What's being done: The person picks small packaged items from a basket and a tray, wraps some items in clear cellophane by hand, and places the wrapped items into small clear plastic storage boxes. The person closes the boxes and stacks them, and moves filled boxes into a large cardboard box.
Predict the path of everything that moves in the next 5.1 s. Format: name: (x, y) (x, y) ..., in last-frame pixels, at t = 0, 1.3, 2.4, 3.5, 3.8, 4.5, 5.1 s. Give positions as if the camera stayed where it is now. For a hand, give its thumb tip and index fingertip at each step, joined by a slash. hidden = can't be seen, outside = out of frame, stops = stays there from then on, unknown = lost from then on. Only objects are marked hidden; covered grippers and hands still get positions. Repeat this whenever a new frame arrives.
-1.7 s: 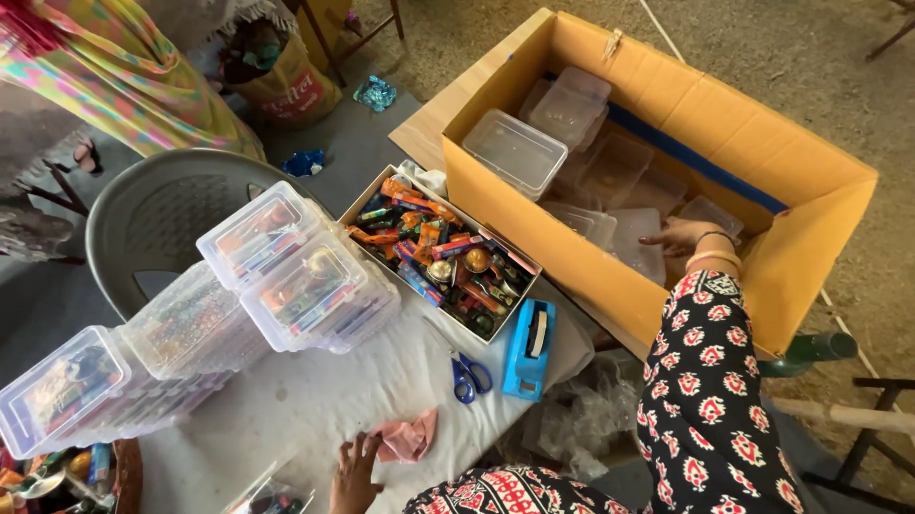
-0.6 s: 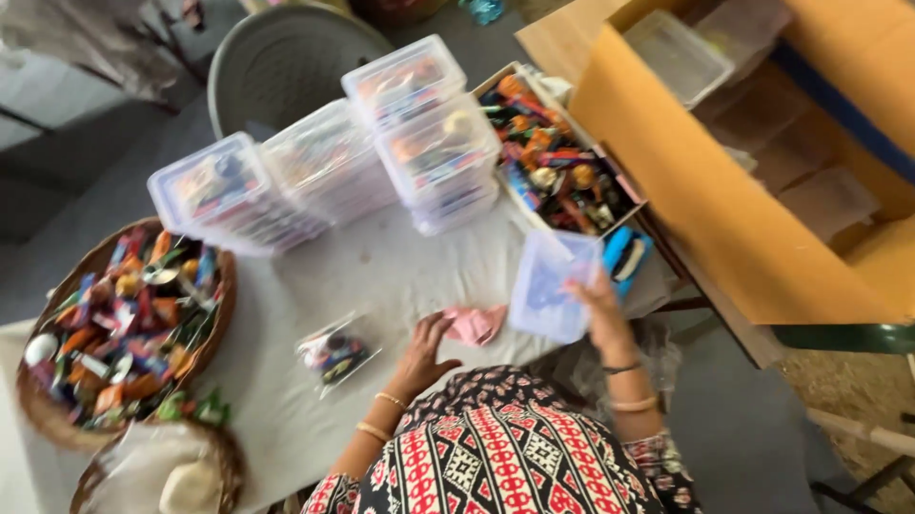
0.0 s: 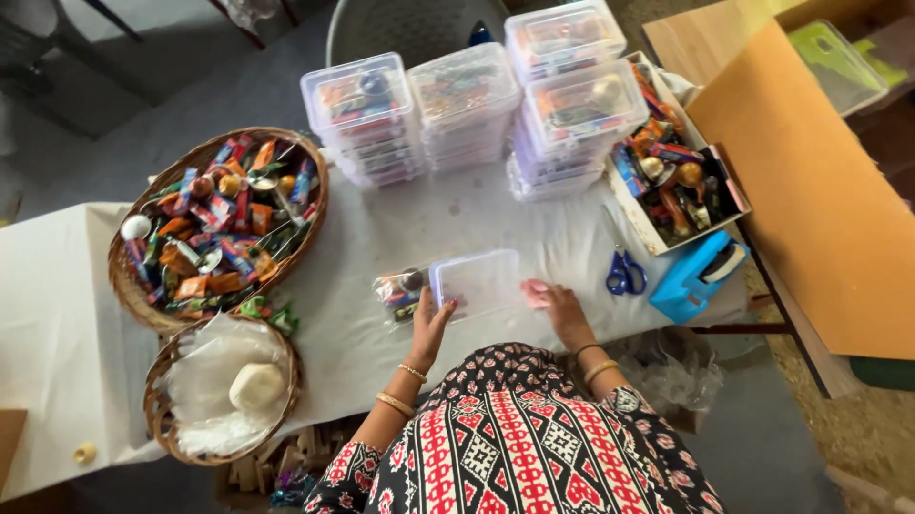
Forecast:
clear plastic box with hinged lid: (476, 284) (489, 293) (481, 268) (478, 290) (477, 285) (489, 300) (486, 292)
pink cloth: (536, 293) (468, 269) (481, 314) (525, 268) stops
left hand: (453, 301)/(445, 285) (462, 308)/(456, 282) (467, 303)/(450, 283) (470, 323)/(433, 284) (473, 320)/(434, 285) (481, 340)/(444, 289) (473, 349)/(448, 290)
right hand: (536, 303)/(530, 283) (496, 277)/(495, 265) (501, 300)/(494, 298) (526, 297)/(534, 294) (494, 318)/(495, 317) (498, 320)/(498, 328) (511, 257)/(511, 238)

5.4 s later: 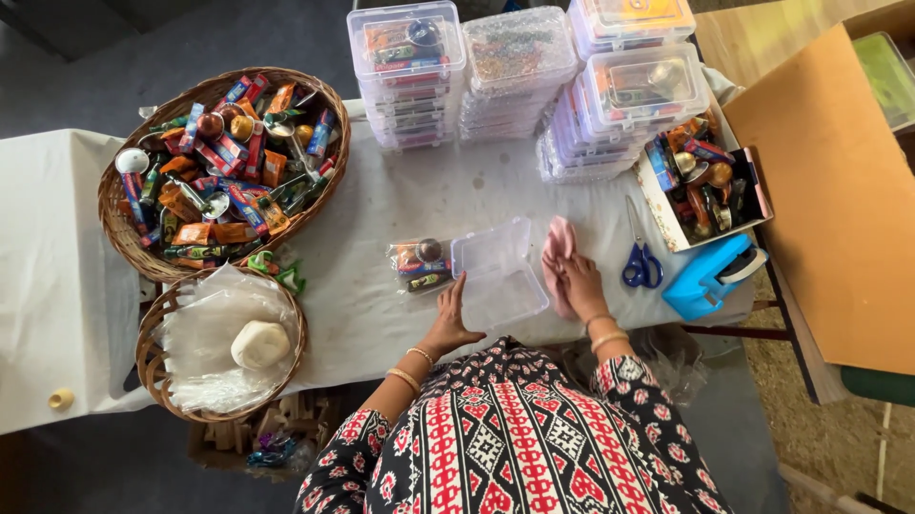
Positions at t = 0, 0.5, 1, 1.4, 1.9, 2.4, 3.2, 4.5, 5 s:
clear plastic box with hinged lid: (500, 277) (499, 279) (503, 277) (507, 272) (515, 276) (522, 284) (516, 248) stops
pink cloth: (558, 261) (506, 291) (511, 286) (479, 318) (536, 251) (565, 256) (623, 253) stops
cellophane packet of chocolates: (422, 266) (422, 266) (422, 266) (422, 266) (422, 266) (422, 266) (422, 266) (421, 275) (464, 237)
left hand: (483, 337)/(462, 273) (485, 337)/(469, 271) (487, 334)/(479, 270) (487, 325)/(483, 273) (494, 337)/(485, 269) (502, 350)/(500, 283) (431, 290)/(417, 276) (393, 298)/(391, 298) (434, 258)/(434, 260)
right hand: (566, 276)/(561, 258) (511, 276)/(514, 280) (519, 283)/(512, 270) (483, 317)/(478, 306) (546, 248)/(557, 241) (583, 254)/(579, 243) (538, 273)/(539, 259) (441, 250)/(444, 248) (496, 211)/(498, 211)

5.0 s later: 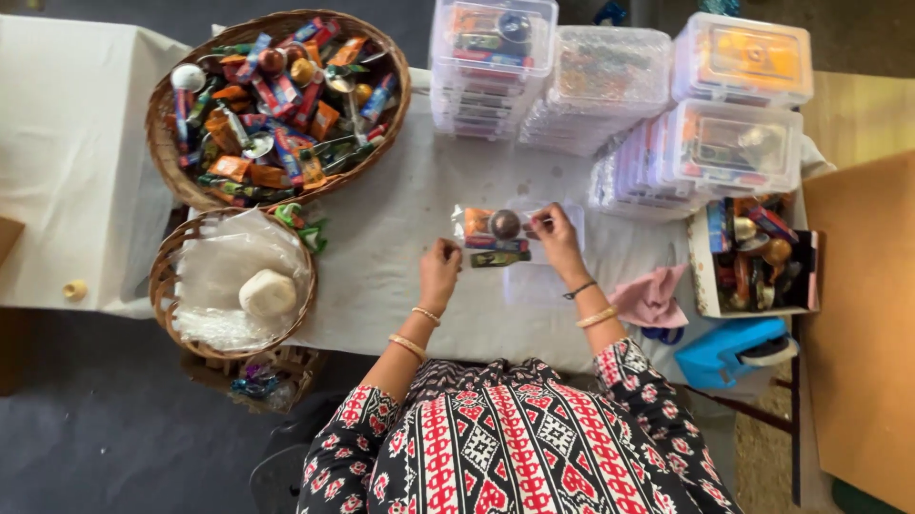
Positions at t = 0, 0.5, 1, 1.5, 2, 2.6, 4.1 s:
cellophane packet of chocolates: (495, 237) (541, 290) (545, 287) (539, 285) (541, 287) (544, 285) (532, 281)
left hand: (458, 249)/(457, 251) (510, 295)/(505, 293) (514, 297)/(526, 271) (517, 303)/(524, 277) (516, 311)/(523, 278) (515, 304)/(526, 274) (500, 285)/(511, 266)
right hand: (532, 219)/(535, 219) (576, 278)/(581, 278) (577, 278)/(592, 266) (545, 281)/(569, 256) (553, 282)/(578, 262) (557, 280)/(573, 262) (547, 291)/(555, 262)

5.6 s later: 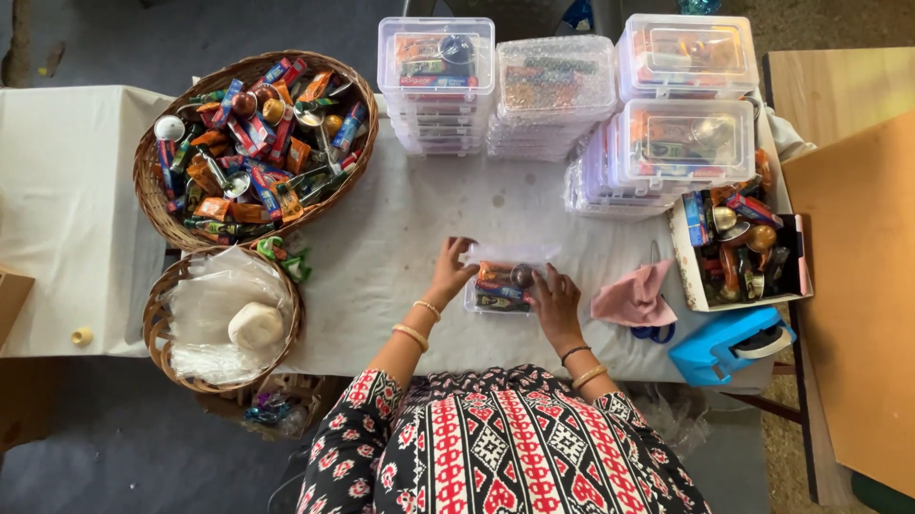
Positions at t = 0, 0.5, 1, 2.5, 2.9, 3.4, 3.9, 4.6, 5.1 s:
clear plastic box with hinged lid: (509, 283) (506, 284) (503, 285) (501, 282) (504, 293) (507, 305) (528, 293) (488, 238) (525, 183)
pink cloth: (635, 297) (635, 297) (635, 297) (635, 297) (623, 287) (510, 294) (529, 338) (579, 308) (568, 305)
cellophane packet of chocolates: (503, 287) (505, 286) (505, 286) (501, 283) (503, 293) (514, 294) (526, 295) (487, 239) (522, 184)
left hand: (479, 267)/(476, 244) (477, 317)/(483, 279) (484, 319)/(479, 282) (471, 292)/(459, 270) (475, 304)/(469, 291) (492, 327)/(488, 290) (488, 307)/(486, 271) (454, 246)/(449, 232) (493, 182)/(481, 165)
right hand: (527, 300)/(535, 271) (551, 294)/(556, 281) (534, 301)/(546, 286) (530, 307)/(541, 276) (619, 283)/(620, 274) (494, 289)/(498, 277) (544, 283)/(512, 279) (581, 316)/(589, 296) (573, 314)/(580, 294)

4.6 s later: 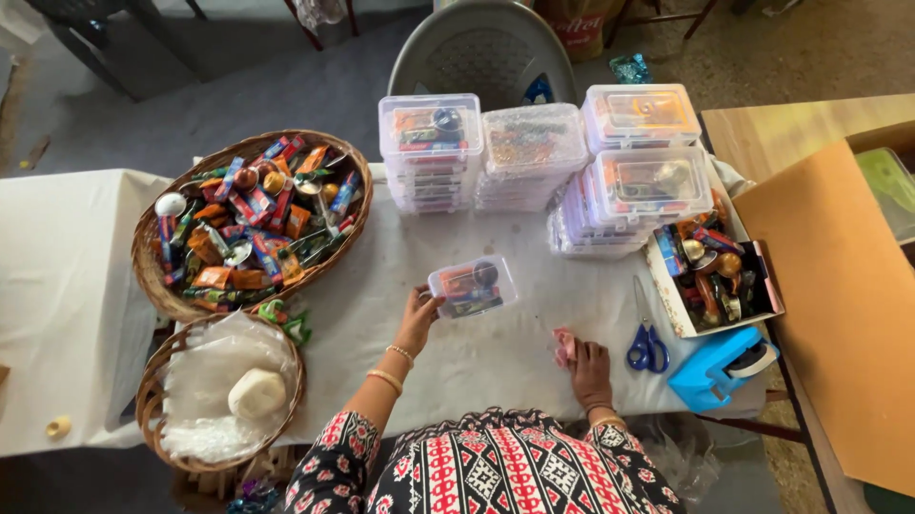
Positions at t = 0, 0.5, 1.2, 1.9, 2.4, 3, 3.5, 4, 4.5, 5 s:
clear plastic box with hinged lid: (473, 287) (502, 236) (495, 230) stops
cellophane packet of chocolates: (472, 288) (499, 237) (495, 231) stops
left hand: (441, 296)/(435, 284) (472, 235)/(460, 221) (481, 277)/(453, 244) (455, 399)/(454, 356) (457, 404)/(456, 360) (457, 408)/(454, 363) (451, 407)/(455, 367) (389, 401)/(391, 386) (305, 338)/(307, 330) (220, 283)/(219, 283)
right hand: (568, 355)/(573, 335) (560, 354)/(565, 334) (557, 353)/(562, 333) (559, 351)/(562, 332) (586, 393)/(596, 378) (634, 489)/(643, 475) unknown

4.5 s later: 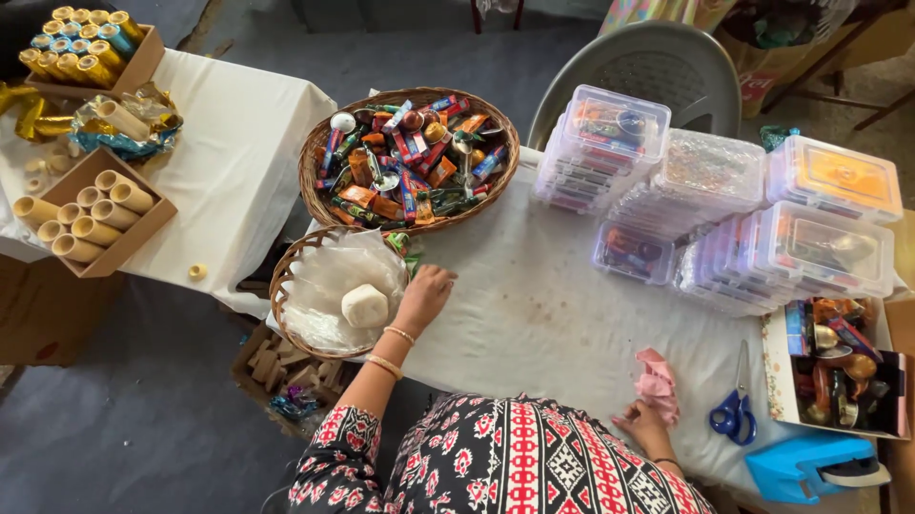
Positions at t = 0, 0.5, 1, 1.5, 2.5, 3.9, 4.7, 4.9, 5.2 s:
pink cloth: (656, 384) (656, 384) (656, 384) (656, 384) hidden (618, 414) stops
dark green bottle-shaped chocolate: hidden hidden hidden hidden (549, 343) (500, 287) stops
left hand: (451, 287)/(454, 280) (389, 211)/(387, 210) (439, 202)/(442, 185) (430, 206)/(436, 192) (553, 350)/(553, 337) (478, 275)/(475, 260) (439, 220)/(410, 194) (437, 219)/(409, 198) (428, 212)/(416, 203)
right hand: (612, 418)/(627, 415) (609, 422)/(626, 419) (611, 426)/(624, 421) (611, 425)/(626, 421) (555, 355)/(555, 332) (608, 412)/(624, 407) stops

